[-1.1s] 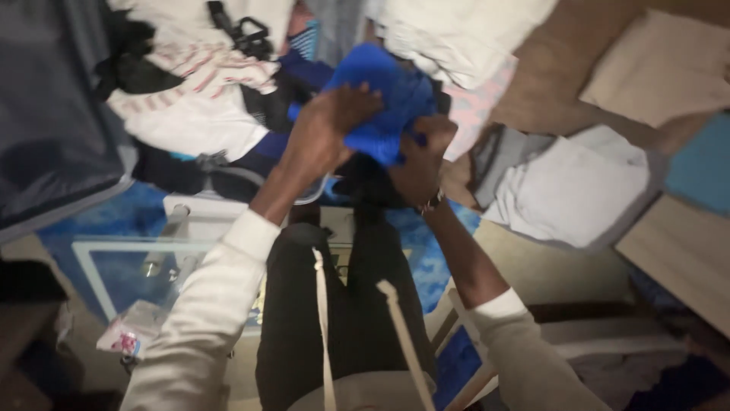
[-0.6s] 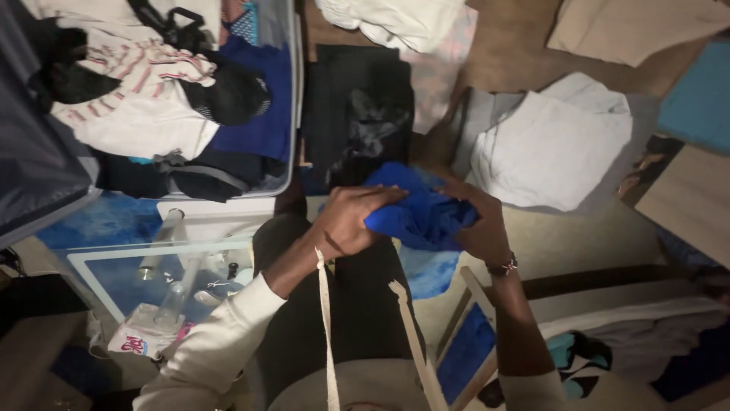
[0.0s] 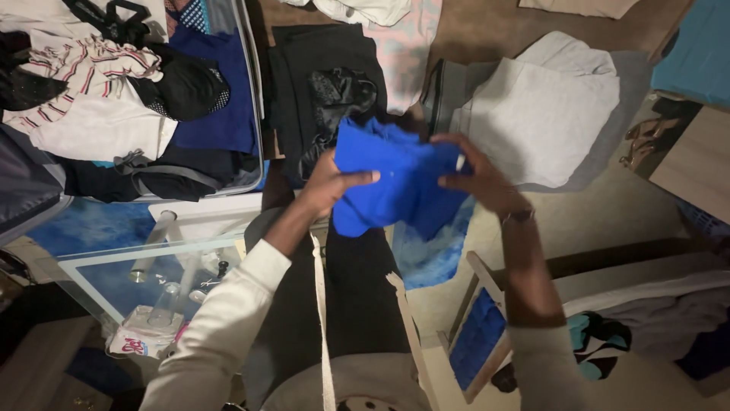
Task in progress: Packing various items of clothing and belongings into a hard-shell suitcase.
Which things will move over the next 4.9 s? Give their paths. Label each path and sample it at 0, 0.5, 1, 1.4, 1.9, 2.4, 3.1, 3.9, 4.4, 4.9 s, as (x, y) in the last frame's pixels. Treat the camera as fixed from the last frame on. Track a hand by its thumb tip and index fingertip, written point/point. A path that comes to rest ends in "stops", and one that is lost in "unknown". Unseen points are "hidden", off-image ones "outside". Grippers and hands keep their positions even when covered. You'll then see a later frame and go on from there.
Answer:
royal blue folded garment: (396, 179) (427, 64) (408, 44) stops
black garment with patterned panel: (188, 85) (188, 85) (188, 85) (188, 85) (180, 132) (168, 141) (235, 147) (310, 155) (426, 128) (384, 86)
white garment with red stripes: (89, 71) (89, 71) (89, 71) (89, 71) (89, 71) (125, 94) (128, 89) (182, 81) stops
left hand: (376, 182)/(380, 159) (404, 71)/(384, 38) (268, 124)/(266, 97) (150, 135)/(134, 94) (133, 167)/(122, 139) (73, 129)/(42, 96) (146, 158)/(138, 138) (263, 177)/(264, 131) (381, 142)/(375, 78) (374, 111)/(380, 67)
right hand: (439, 187)/(435, 141) (488, 39)/(485, 16) (378, 106)/(381, 78) (241, 144)/(218, 121) (175, 165)/(115, 145) (166, 160)/(121, 147) (164, 156)/(135, 142) (318, 163)/(304, 140) (429, 137)/(426, 119) (393, 86)/(395, 52)

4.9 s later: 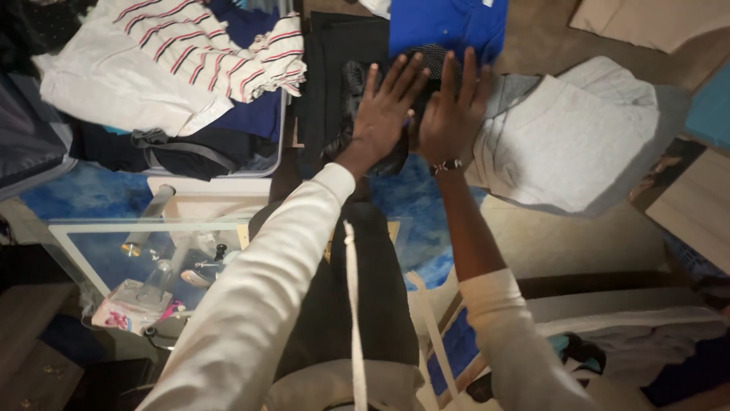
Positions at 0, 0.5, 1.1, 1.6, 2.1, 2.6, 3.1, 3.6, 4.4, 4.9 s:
black garment with patterned panel: (424, 86) (419, 98) (404, 106) stops
white garment with red stripes: (211, 48) (211, 48) (209, 54) (224, 61) (360, 6) outside outside outside outside hidden
plain white folded garment: (120, 82) (120, 82) (120, 82) (120, 82) (120, 82) (120, 82) (120, 82) (142, 93) (298, 77) outside
left hand: (412, 109)/(429, 66) (409, 120)/(424, 77) (203, 90)/(173, 38) (209, 88)/(190, 42) (332, 23)/outside outside (264, 61)/(237, 16) (70, 130)/(21, 143) (216, 161)/(189, 120) outside
right hand: (438, 87)/(450, 54) (417, 103)/(437, 71) (222, 93)/(188, 56) (219, 78)/(215, 41) (362, 67)/(339, 17) outside outside (216, 105)/(221, 83) (261, 95)/(248, 84) (434, 16)/outside

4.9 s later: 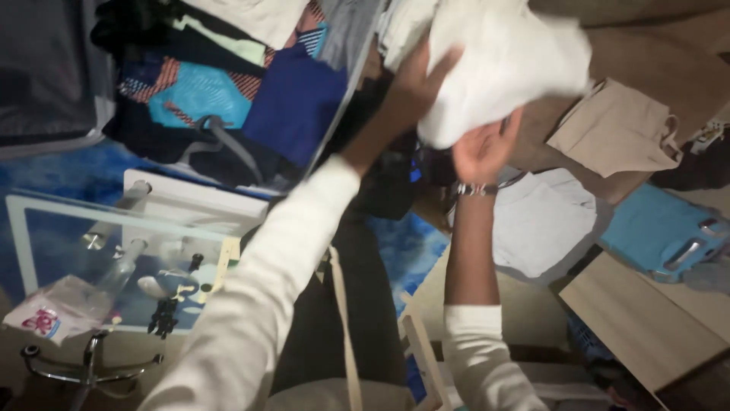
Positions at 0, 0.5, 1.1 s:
plain white folded garment: (502, 66) (493, 26) (472, 22)
right hand: (515, 104)/(494, 78) (525, 20)/outside (477, 33)/outside

